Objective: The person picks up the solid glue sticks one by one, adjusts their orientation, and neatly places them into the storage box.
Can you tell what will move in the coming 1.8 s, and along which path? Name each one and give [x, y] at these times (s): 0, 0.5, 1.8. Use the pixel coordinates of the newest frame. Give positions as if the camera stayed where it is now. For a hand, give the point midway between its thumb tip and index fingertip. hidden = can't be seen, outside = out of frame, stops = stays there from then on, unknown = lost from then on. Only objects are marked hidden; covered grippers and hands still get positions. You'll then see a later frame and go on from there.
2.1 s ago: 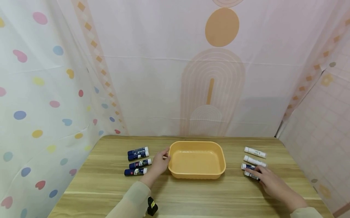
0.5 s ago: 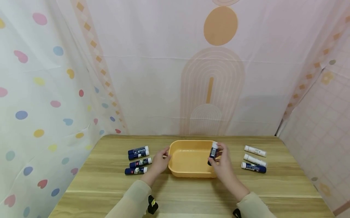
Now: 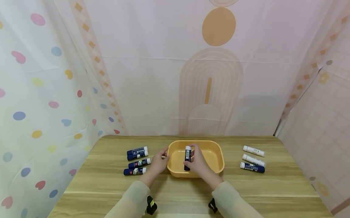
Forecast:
blue glue stick with white base: [188, 158] [179, 161] [174, 162]
right hand: [179, 153] [169, 157] [179, 153]

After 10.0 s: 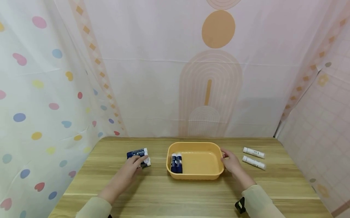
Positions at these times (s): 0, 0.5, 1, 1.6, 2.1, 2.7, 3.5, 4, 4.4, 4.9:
blue glue stick with red logo: [139, 167] [149, 160] [165, 152] [185, 158] [189, 162] [186, 164] stops
left hand: [138, 161] [142, 153] [158, 146] [178, 153] [182, 155] [181, 162] [168, 149] [143, 161] [138, 162] [137, 159]

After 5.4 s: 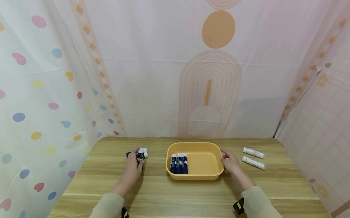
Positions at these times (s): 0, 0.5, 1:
blue glue stick with red logo: [140, 158] [148, 153] [170, 151]
left hand: [134, 153] [139, 149] [161, 148]

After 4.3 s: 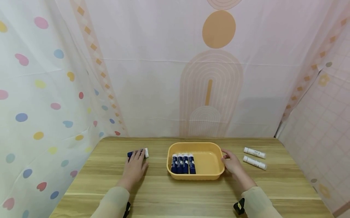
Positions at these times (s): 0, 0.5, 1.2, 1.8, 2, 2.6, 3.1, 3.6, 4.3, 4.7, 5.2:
blue glue stick with white base: [138, 152] [138, 154] [139, 155] [143, 157] [144, 153] [157, 148] [179, 149] [197, 158] [199, 162] [197, 164] [197, 165]
left hand: [139, 155] [137, 156] [135, 157] [138, 153] [139, 149] [149, 143] [170, 144] [190, 152] [193, 156] [192, 163] [192, 152]

